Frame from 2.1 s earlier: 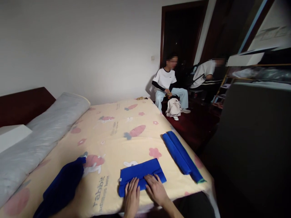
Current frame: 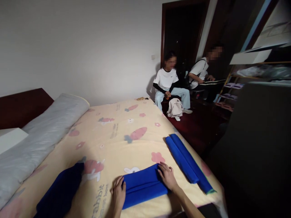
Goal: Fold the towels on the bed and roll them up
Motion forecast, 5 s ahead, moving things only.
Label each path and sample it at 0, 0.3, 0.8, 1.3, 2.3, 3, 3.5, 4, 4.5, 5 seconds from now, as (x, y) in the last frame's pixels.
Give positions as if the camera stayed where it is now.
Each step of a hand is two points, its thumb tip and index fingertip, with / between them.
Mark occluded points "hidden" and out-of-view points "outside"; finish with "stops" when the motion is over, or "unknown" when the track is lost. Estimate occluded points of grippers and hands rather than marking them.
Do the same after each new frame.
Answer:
left hand: (123, 182)/(125, 177) (122, 179)/(123, 173) (138, 185)/(138, 173) (130, 188)/(130, 176) (128, 200)/(134, 190) (137, 197)/(138, 185) (130, 197)/(129, 185) (130, 205)/(132, 188) (125, 198)/(128, 189) (133, 194)/(135, 179)
right hand: (159, 169)/(157, 166) (159, 169)/(157, 163) (146, 182)/(141, 171) (152, 183)/(147, 173) (161, 192)/(155, 187) (151, 198)/(144, 184) (158, 190)/(155, 177) (161, 191)/(154, 180) (156, 187)/(152, 181) (143, 196)/(138, 179)

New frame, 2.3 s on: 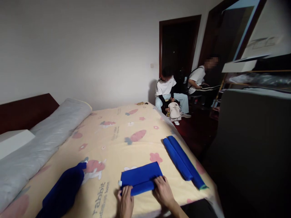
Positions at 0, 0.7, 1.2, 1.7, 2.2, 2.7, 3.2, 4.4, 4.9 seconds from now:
blue towel with white tag: (141, 179) (141, 184) (140, 183) (140, 183) (139, 187) (138, 186) (139, 183) (136, 179) (147, 194)
left hand: (128, 197)/(133, 188) (136, 194)/(137, 184) (129, 195)/(129, 184) (129, 203)/(131, 187) (125, 195)/(128, 187) (133, 192)/(135, 179) (127, 193)/(129, 178) (123, 193)/(125, 181) unknown
right hand: (158, 189)/(153, 184) (148, 194)/(143, 181) (155, 188)/(153, 175) (159, 190)/(152, 179) (154, 184)/(150, 180) (141, 193)/(137, 177) (152, 186)/(149, 171) (150, 176)/(148, 172) (144, 189)/(142, 180)

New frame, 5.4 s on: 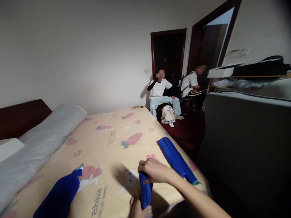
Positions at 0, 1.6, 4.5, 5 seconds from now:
blue towel with white tag: (145, 190) (173, 152) hidden hidden
right hand: (144, 183)/(141, 174) (175, 166)/(180, 156) unknown

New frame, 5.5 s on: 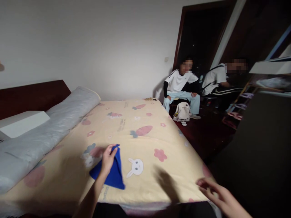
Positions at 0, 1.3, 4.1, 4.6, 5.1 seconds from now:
blue towel with white tag: (110, 170) (159, 184) (140, 165) (140, 169) (141, 171)
left hand: (116, 147)/(116, 145) (160, 184)/(157, 184) (86, 183)/(85, 187) (85, 186)/(84, 190) (99, 165)/(100, 160)
right hand: (198, 187)/(199, 187) (162, 179)/(161, 184) (199, 180)/(201, 183) unknown

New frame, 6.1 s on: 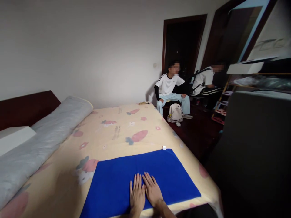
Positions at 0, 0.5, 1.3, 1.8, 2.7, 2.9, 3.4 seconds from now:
left hand: (141, 187)/(141, 175) (95, 195)/(90, 187) (108, 185)/(108, 177) (133, 171)/(135, 162) (119, 169)/(119, 160) (137, 165)/(138, 156) (104, 167)/(101, 161)
right hand: (145, 185)/(141, 175) (175, 180)/(177, 171) (170, 173)/(171, 165) (140, 169)/(138, 160) (161, 157)/(162, 149) (143, 162)/(140, 155) (170, 156)/(171, 150)

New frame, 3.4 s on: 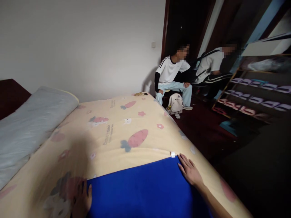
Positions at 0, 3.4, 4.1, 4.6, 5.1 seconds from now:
blue towel with white tag: (143, 194) (143, 194) (143, 193) (144, 201) (147, 212)
left hand: (92, 187)/(89, 178) (139, 181)/(139, 173) (135, 168)/(135, 167) (133, 163)/(133, 165) (86, 198)/(86, 191)
right hand: (179, 164)/(178, 155) outside/(132, 215) (120, 167)/(120, 163) outside/(149, 213) (228, 216)/(213, 208)

